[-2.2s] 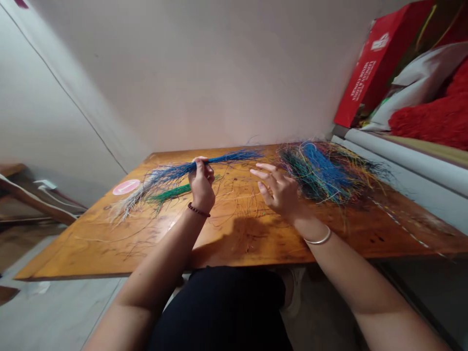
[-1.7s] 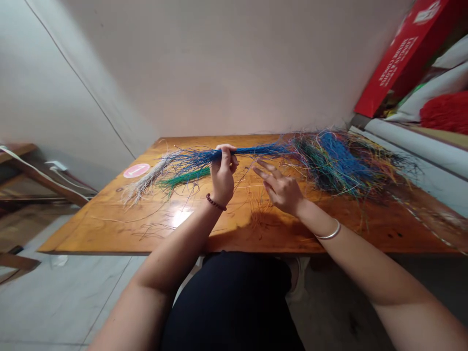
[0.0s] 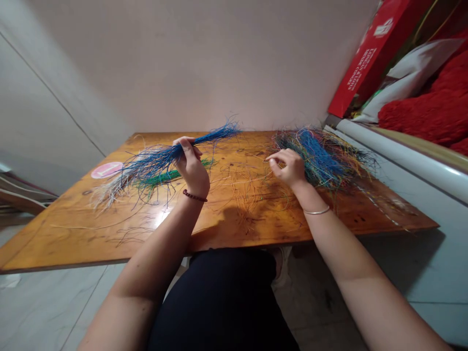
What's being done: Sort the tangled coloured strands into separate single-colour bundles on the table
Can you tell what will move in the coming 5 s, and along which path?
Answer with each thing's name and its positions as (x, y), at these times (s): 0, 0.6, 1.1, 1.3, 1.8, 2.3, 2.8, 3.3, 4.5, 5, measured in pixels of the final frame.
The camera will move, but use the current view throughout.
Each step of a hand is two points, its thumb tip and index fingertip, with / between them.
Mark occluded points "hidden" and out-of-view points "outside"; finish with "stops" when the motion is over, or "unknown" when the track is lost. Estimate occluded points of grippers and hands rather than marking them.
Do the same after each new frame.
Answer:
blue strand bundle: (181, 148) (180, 149) (179, 148) (179, 148) (177, 148) (177, 148) (177, 148) (177, 148) (170, 152) (170, 153)
single white strand: hidden hidden hidden hidden (247, 168) (246, 169) (247, 168) (245, 163) (272, 137) (274, 136)
left hand: (178, 139)/(195, 144) (180, 138)/(195, 144) (179, 138)/(195, 144) (179, 138)/(195, 144) (176, 137)/(193, 143) (176, 138)/(192, 143) (175, 137)/(193, 142) (176, 137)/(192, 143) (168, 139)/(184, 144) (169, 140)/(185, 145)
right hand: (272, 160)/(270, 161) (256, 180)/(256, 179) (258, 180)/(257, 181) (257, 178)/(256, 178) (256, 169)/(255, 169) (254, 172)/(254, 172) (255, 170)/(254, 170) (258, 166)/(255, 166) (290, 145)/(288, 148) (295, 145)/(293, 146)

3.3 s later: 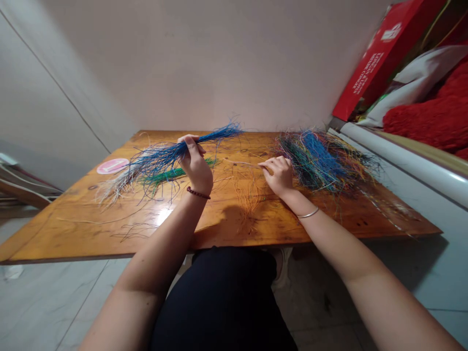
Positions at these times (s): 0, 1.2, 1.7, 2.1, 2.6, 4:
single white strand: (249, 164) (277, 139) (279, 137) (287, 132) (289, 129) (287, 125)
left hand: (184, 136)/(199, 142) (176, 137)/(191, 143) (177, 139)/(191, 144) (184, 137)/(199, 143) (188, 136)/(203, 142) (194, 137)/(208, 141)
right hand: (262, 167)/(259, 167) (295, 147)/(293, 149) (300, 147)/(297, 148) (307, 144)/(304, 146) (310, 145)/(307, 147) (312, 144)/(307, 146)

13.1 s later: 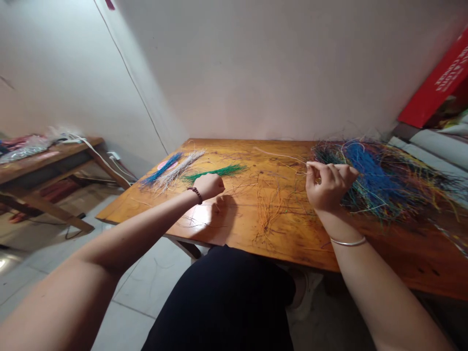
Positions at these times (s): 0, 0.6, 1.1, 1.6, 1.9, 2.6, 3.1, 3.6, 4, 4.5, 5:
single white strand: (284, 156) (287, 152) (287, 153) (289, 152) (288, 152) (277, 159) (293, 167) (298, 166) (201, 136) hidden hidden
left hand: (222, 189)/(220, 191) (226, 193)/(221, 196) (222, 189)/(218, 190) (215, 182)/(214, 180) (211, 176)/(211, 178) (224, 138)/(223, 137) (273, 164)/(272, 165) (275, 178)/(272, 178) (192, 149)/(185, 149) (185, 160)/(170, 166) (194, 177)/(192, 177)
right hand: (307, 169)/(309, 167) (311, 167)/(312, 165) (311, 167)/(312, 165) (311, 167)/(312, 165) (311, 166)/(312, 165) (299, 172)/(301, 168) (289, 178)/(288, 174) (287, 179)/(284, 174) (294, 177)/(295, 170) (300, 175)/(301, 169) (305, 173)/(304, 169)

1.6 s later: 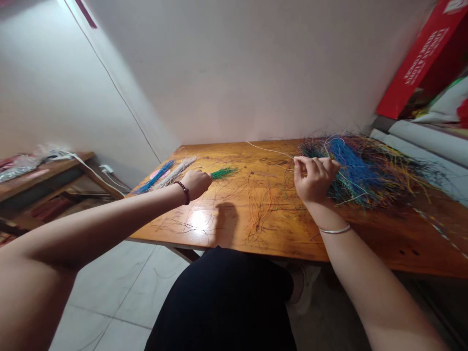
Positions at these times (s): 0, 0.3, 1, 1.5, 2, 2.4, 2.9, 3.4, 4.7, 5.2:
single white strand: (273, 151) (273, 151) (262, 159) (278, 165) (282, 163) (191, 142) hidden hidden hidden hidden
left hand: (206, 186)/(206, 184) (202, 180)/(203, 182) (207, 143)/(208, 141) (258, 163)/(258, 165) (262, 177)/(260, 177) (183, 156)/(175, 156) (177, 167)/(162, 174) (187, 183)/(185, 183) (196, 199)/(191, 202) (187, 175)/(181, 179)
right hand: (295, 163)/(296, 161) (295, 163)/(296, 162) (284, 169)/(286, 166) (275, 175)/(274, 172) (274, 177)/(271, 172) (280, 175)/(280, 167) (286, 172)/(287, 166) (290, 170)/(290, 166) stops

